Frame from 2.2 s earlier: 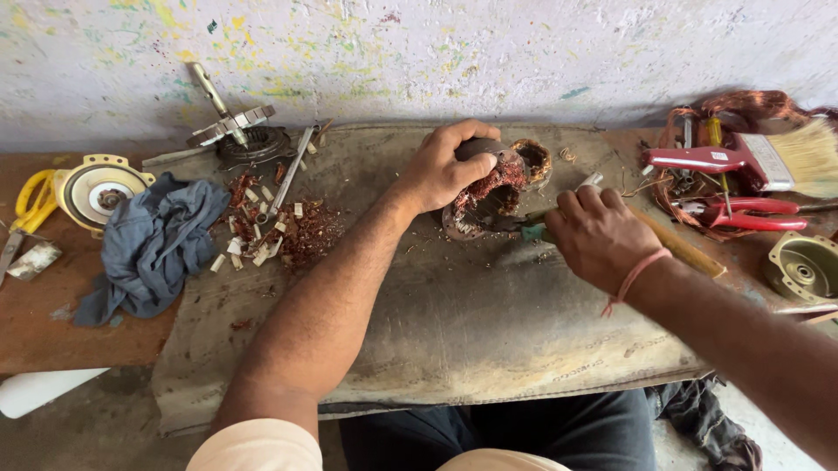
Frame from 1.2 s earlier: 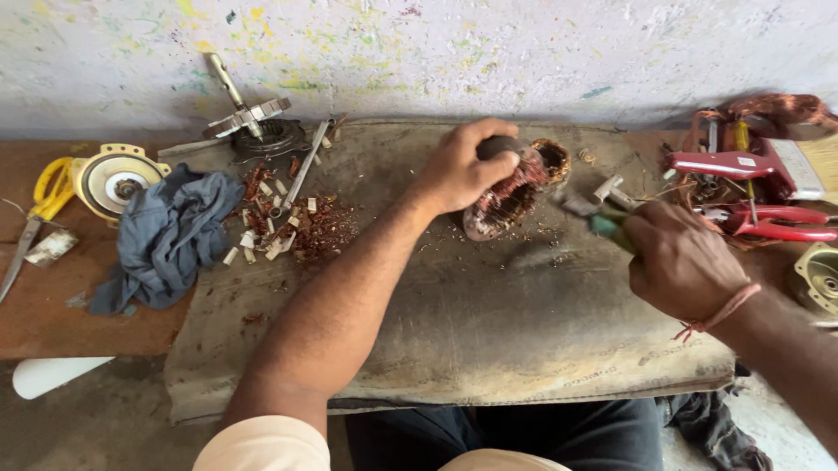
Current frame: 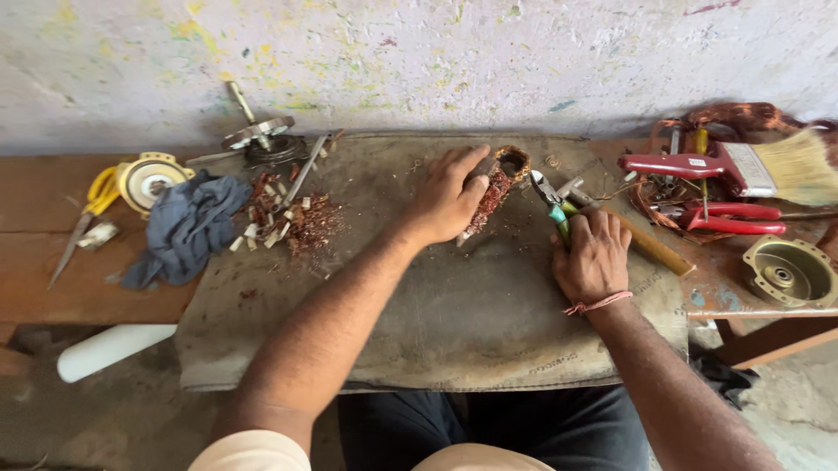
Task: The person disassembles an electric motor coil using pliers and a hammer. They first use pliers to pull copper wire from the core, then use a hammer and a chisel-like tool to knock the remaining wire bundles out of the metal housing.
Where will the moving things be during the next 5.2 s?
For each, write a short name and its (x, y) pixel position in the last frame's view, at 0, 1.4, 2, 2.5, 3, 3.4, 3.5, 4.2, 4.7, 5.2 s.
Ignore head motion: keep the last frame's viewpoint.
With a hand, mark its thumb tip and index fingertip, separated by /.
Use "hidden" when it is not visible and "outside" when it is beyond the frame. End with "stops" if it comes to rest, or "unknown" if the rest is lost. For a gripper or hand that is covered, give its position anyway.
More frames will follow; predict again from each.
motor stator with copper windings: (483, 196) (468, 216) (468, 216) (468, 216) (467, 198) (468, 197) (468, 194) (463, 192) stops
green-handled cutting pliers: (558, 212) (554, 222) (547, 215) (551, 217) (544, 230) (540, 237) stops
wooden-handled hammer: (634, 232) (634, 232) (634, 232) (634, 232) (634, 232) (607, 221) (610, 219) (523, 259) (515, 260) (530, 236)
left hand: (483, 177)/(483, 146) (467, 142)/(449, 148) (380, 450)/(332, 397) (492, 171)/(467, 115) (505, 152)/(467, 149) (507, 154)/(466, 144) (507, 154)/(467, 144) (504, 150)/(469, 140) (503, 145)/(467, 135) (497, 141)/(468, 140)
right hand: (555, 238)/(570, 225) (546, 239)/(561, 225) (542, 238)/(556, 224) (547, 238)/(561, 225) (548, 236)/(565, 232) (613, 234)/(626, 220) (616, 242)/(631, 228) (542, 277)/(529, 235) (533, 276)/(510, 246) (557, 269)/(543, 230)

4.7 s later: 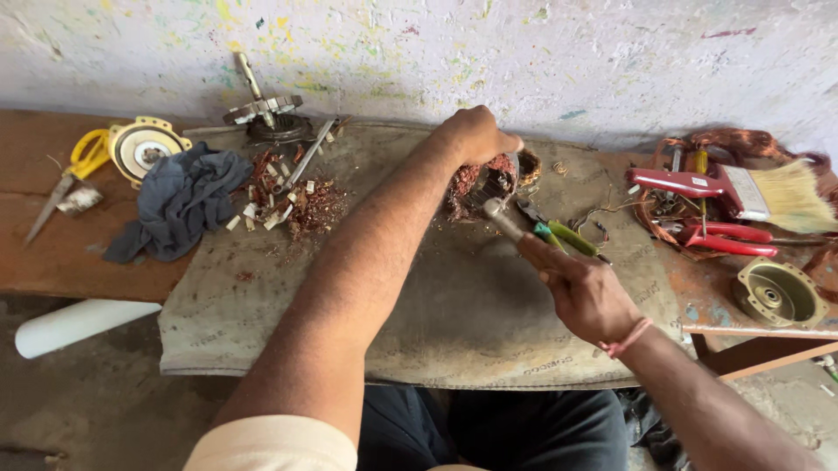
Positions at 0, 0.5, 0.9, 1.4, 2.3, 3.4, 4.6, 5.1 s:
wooden-handled hammer: (530, 245) (543, 229) (563, 221) (562, 235) (551, 225) (514, 263) (523, 237) (564, 223)
right hand: (545, 265)/(527, 232) (565, 265)/(555, 227) (576, 258)/(577, 213) (566, 258)/(574, 216) (565, 252)/(562, 209) (515, 290)/(513, 231) (531, 266)/(531, 224) (562, 250)/(581, 207)

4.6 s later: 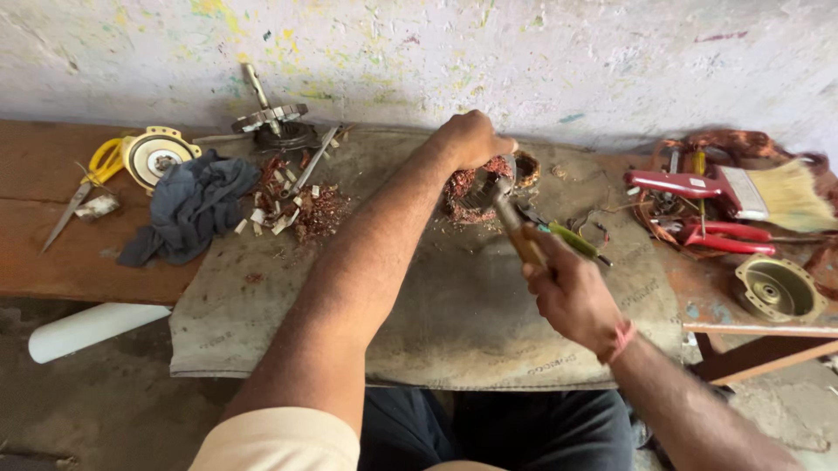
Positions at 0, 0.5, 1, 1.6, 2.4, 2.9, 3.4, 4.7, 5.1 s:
motor stator with copper windings: (479, 184) (483, 186) (478, 184) (481, 186) (475, 187) (478, 188) (480, 190) (462, 182) (461, 182)
wooden-handled hammer: (522, 239) (562, 224) (533, 233) (545, 228) (600, 229) (622, 233) (622, 233) (614, 226) (547, 243)
left hand: (512, 149)/(486, 156) (515, 149)/(486, 152) (514, 148)/(489, 155) (513, 151)/(485, 158) (516, 145)/(485, 151) (502, 158)/(499, 135) (491, 159)/(494, 149) (469, 145)/(466, 145) (473, 142)/(461, 148)
right hand: (530, 267)/(530, 226) (560, 251)/(578, 208) (536, 255)/(537, 211) (546, 258)/(553, 217) (603, 250)/(602, 208) (559, 258)/(579, 250) (557, 259)/(571, 257) (612, 242)/(606, 235) (548, 258)/(559, 226)

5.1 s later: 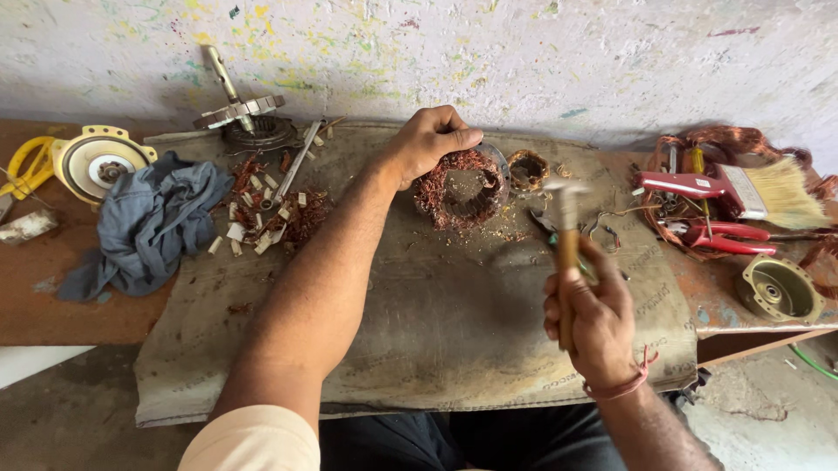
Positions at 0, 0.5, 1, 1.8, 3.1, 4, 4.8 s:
motor stator with copper windings: (462, 184) (464, 184) (461, 182) (460, 184) (460, 185) (490, 202) (484, 188)
wooden-handled hammer: (567, 259) (617, 256) (547, 255) (601, 250) (583, 259) (573, 281) (581, 270)
left hand: (479, 140)/(461, 144) (482, 141)/(465, 142) (477, 138)/(459, 141) (475, 140)/(455, 145) (477, 142)/(456, 145) (528, 183)/(515, 159) (501, 151)/(498, 158)
right hand: (569, 277)/(576, 238) (601, 268)/(623, 243) (547, 281)/(556, 243) (586, 266)/(612, 238) (566, 272)/(592, 245) (562, 309)/(591, 264) (569, 301)/(597, 264)

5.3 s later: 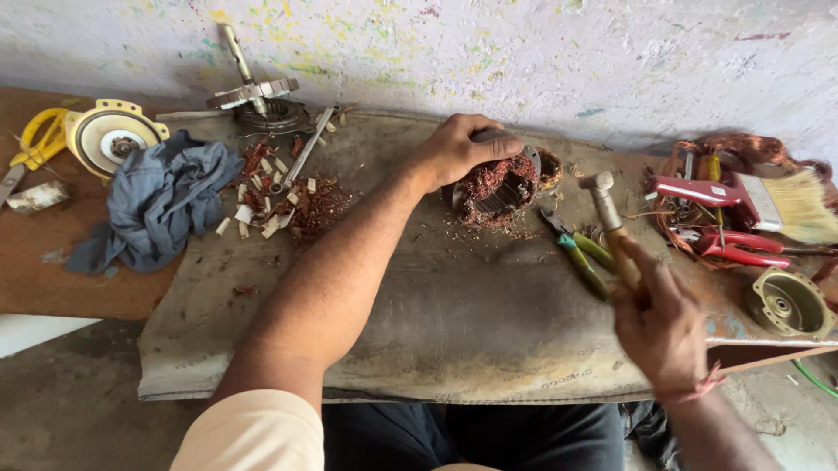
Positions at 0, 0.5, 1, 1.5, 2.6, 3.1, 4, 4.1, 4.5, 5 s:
green-handled cutting pliers: (579, 249) (579, 249) (579, 249) (579, 249) (570, 249) (556, 239) (554, 224) stops
wooden-handled hammer: (623, 254) (640, 240) (641, 242) (648, 254) stops
left hand: (514, 148)/(507, 154) (507, 137)/(504, 149) (507, 133)/(501, 146) (507, 152)/(506, 146) (508, 141)/(488, 144) (503, 132)/(485, 143) (492, 128)/(484, 152) (492, 129)/(470, 142) (491, 129)/(483, 153) (494, 133)/(472, 143)
right hand: (618, 281)/(629, 241) (650, 273)/(636, 243) (650, 265)/(654, 252) (574, 268)/(591, 259) (575, 285)/(585, 248) (557, 277)/(550, 244) (566, 242)/(550, 232) (563, 238)/(549, 225) (558, 250)/(545, 227) (575, 259)/(541, 226)

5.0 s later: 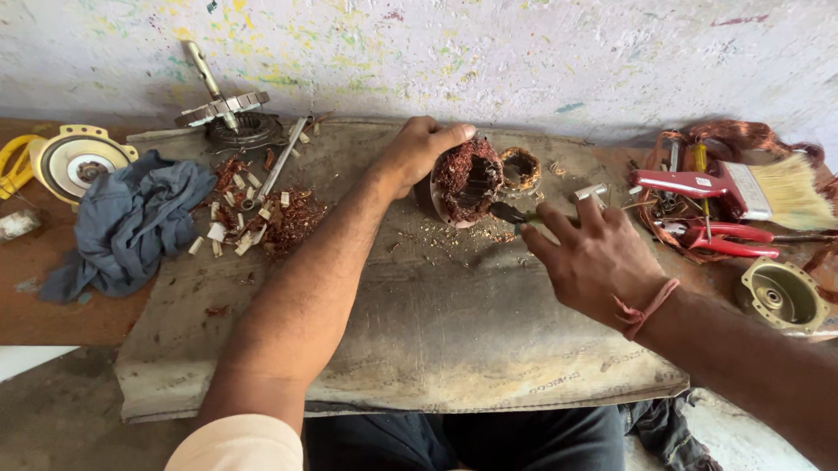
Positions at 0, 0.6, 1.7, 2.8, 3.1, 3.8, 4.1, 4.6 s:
motor stator with copper windings: (462, 181) (445, 182) (461, 185) (462, 176) stops
green-handled cutting pliers: (526, 221) (550, 253) (569, 227) (484, 239) (488, 235) (496, 240) (497, 236) (499, 231)
left hand: (470, 132)/(452, 143) (449, 135)/(436, 134) (460, 157)/(478, 126) (449, 138)/(464, 121) (450, 139)/(465, 123) (455, 143)/(467, 128) (452, 139)/(462, 123) (448, 142)/(461, 126)
right hand: (557, 255)/(522, 223) (550, 280)/(574, 236) (554, 274)/(557, 248) (508, 269)/(465, 236) (519, 262)/(468, 232) (527, 256)/(493, 252) (515, 258)/(493, 254) (507, 284)/(515, 271)

